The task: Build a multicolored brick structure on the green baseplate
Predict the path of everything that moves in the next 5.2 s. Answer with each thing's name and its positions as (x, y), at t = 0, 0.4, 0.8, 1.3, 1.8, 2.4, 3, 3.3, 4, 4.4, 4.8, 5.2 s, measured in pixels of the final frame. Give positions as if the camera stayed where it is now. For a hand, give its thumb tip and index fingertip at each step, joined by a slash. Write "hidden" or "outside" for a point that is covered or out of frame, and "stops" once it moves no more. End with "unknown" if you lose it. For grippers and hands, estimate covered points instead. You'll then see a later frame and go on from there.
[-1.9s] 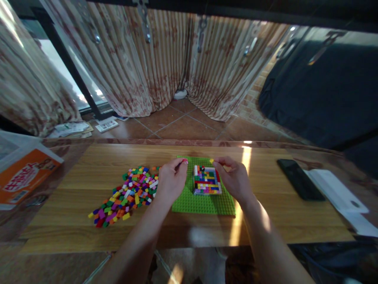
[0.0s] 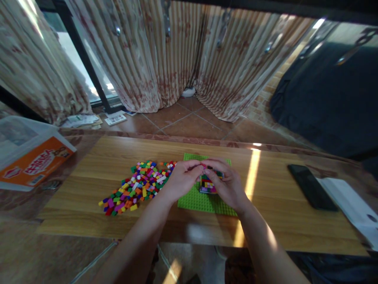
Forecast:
small green brick: hidden hidden hidden hidden hidden hidden (194, 166) (196, 165) (205, 165) (217, 161) (215, 168) hidden
left hand: (206, 168)/(208, 174) (207, 169)/(209, 175) (194, 161)/(198, 161) (196, 163)/(200, 164) (197, 164)/(201, 165) (197, 164)/(202, 164) (195, 170)/(202, 162) (200, 171)/(204, 161) (203, 169)/(207, 167) (200, 166)/(202, 163) stops
right hand: (206, 170)/(201, 164) (207, 169)/(205, 166) (213, 167)/(208, 167) (208, 170)/(204, 171) (208, 170)/(207, 170) (209, 168)/(207, 170) (211, 166)/(208, 166) (209, 166)/(206, 164) (208, 167)/(205, 169) (218, 163)/(216, 164) (217, 166)/(214, 169) (216, 165)/(211, 167)

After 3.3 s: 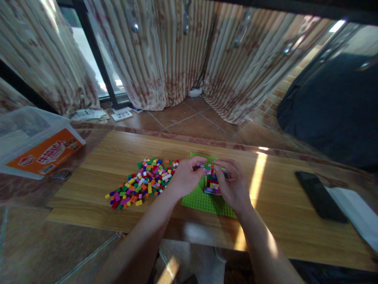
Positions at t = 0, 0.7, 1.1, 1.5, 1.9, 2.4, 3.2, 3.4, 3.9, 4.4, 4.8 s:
small green brick: (202, 165) (212, 166) (225, 162) (221, 169) hidden hidden hidden hidden hidden hidden hidden
small magenta brick: hidden hidden (204, 163) (201, 163) (201, 164) (202, 164) (209, 165) (212, 165) (226, 164) (221, 171) (220, 172)
left hand: (206, 171)/(210, 162) (209, 169)/(214, 167) (206, 167)/(209, 164) (204, 166)/(207, 164) (204, 166)/(208, 164) (203, 166)/(207, 164) (208, 168)/(211, 164) (207, 168)/(211, 165) (202, 164)/(205, 161) stops
right hand: (216, 167)/(212, 165) (215, 168)/(211, 169) (226, 164)/(223, 166) (224, 167)/(220, 170) (222, 167)/(217, 168) (221, 168)/(217, 169) (213, 168)/(209, 168) (213, 168)/(210, 169) (228, 166)/(224, 167) (223, 170)/(221, 173) (222, 170)/(221, 174)

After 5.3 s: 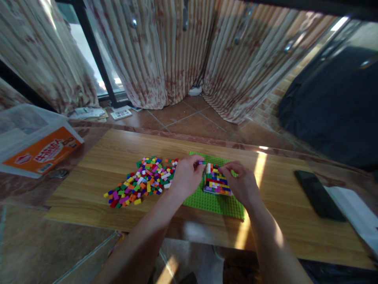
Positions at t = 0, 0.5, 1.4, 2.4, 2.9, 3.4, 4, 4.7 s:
small purple brick: (201, 163) (203, 164) hidden (214, 167) (219, 171) (218, 170) hidden hidden
right hand: (222, 167)/(221, 173) (220, 167)/(219, 173) (221, 166)/(220, 172) (219, 168)/(214, 168) (221, 171)/(219, 173) (221, 170)/(221, 174) (221, 168)/(221, 172) (220, 166)/(217, 166)

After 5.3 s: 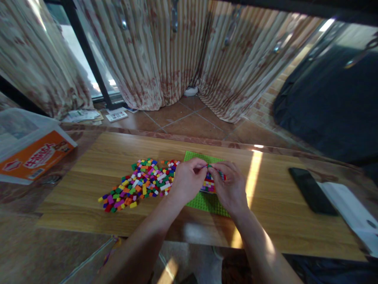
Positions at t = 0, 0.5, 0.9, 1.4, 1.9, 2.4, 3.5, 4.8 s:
left hand: (205, 169)/(209, 168) (200, 166)/(205, 162) (200, 166)/(205, 164) (200, 167)/(206, 165) (200, 166)/(203, 163) (210, 168)/(212, 163) (202, 166)/(204, 163) (196, 163)/(198, 160)
right hand: (211, 169)/(207, 169) (222, 167)/(216, 168) (219, 166)/(214, 167) (219, 165)/(213, 168) (220, 166)/(216, 163) (210, 172)/(206, 167) (216, 171)/(214, 168) (218, 163)/(212, 166)

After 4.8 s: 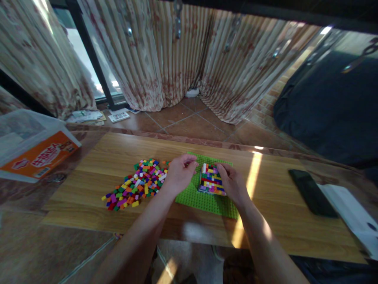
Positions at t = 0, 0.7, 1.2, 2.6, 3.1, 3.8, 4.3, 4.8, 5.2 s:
small white brick: hidden hidden hidden (185, 166) (187, 178) (194, 176) stops
left hand: (197, 164)/(199, 161) (167, 148)/(167, 145) (168, 151)/(169, 147) (186, 168)/(188, 164) (200, 165)/(194, 175) (206, 169)/(198, 176) (204, 165)/(197, 172) stops
right hand: (218, 165)/(213, 167) (177, 185)/(173, 185) (166, 194)/(164, 187) (186, 170)/(184, 167) (195, 172)/(196, 155) (206, 173)/(203, 173) (229, 168)/(223, 170) (221, 167)/(215, 169) (221, 167)/(215, 169)

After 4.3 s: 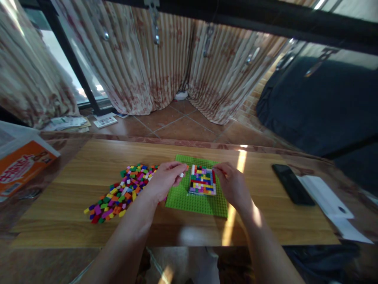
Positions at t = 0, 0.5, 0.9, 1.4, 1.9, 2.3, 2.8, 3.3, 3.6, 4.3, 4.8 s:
small orange brick: (187, 167) (189, 167) (189, 168) (190, 169) (192, 169) (195, 167) (213, 164) (208, 171) (208, 171) hidden hidden
left hand: (191, 166)/(186, 174) (192, 165)/(187, 174) (192, 166)/(188, 175) (192, 167)/(188, 176) (193, 167)/(191, 176) (199, 167)/(196, 173) (191, 163)/(191, 166) (192, 163)/(193, 168) stops
right hand: (217, 168)/(212, 170) (210, 168)/(204, 170) (209, 167)/(204, 170) (208, 167)/(204, 170) (205, 167)/(201, 162) (198, 169)/(195, 168) (215, 164)/(211, 163) (210, 171)/(208, 173) (209, 170)/(207, 171) (209, 165)/(208, 166) (208, 166)/(205, 171)

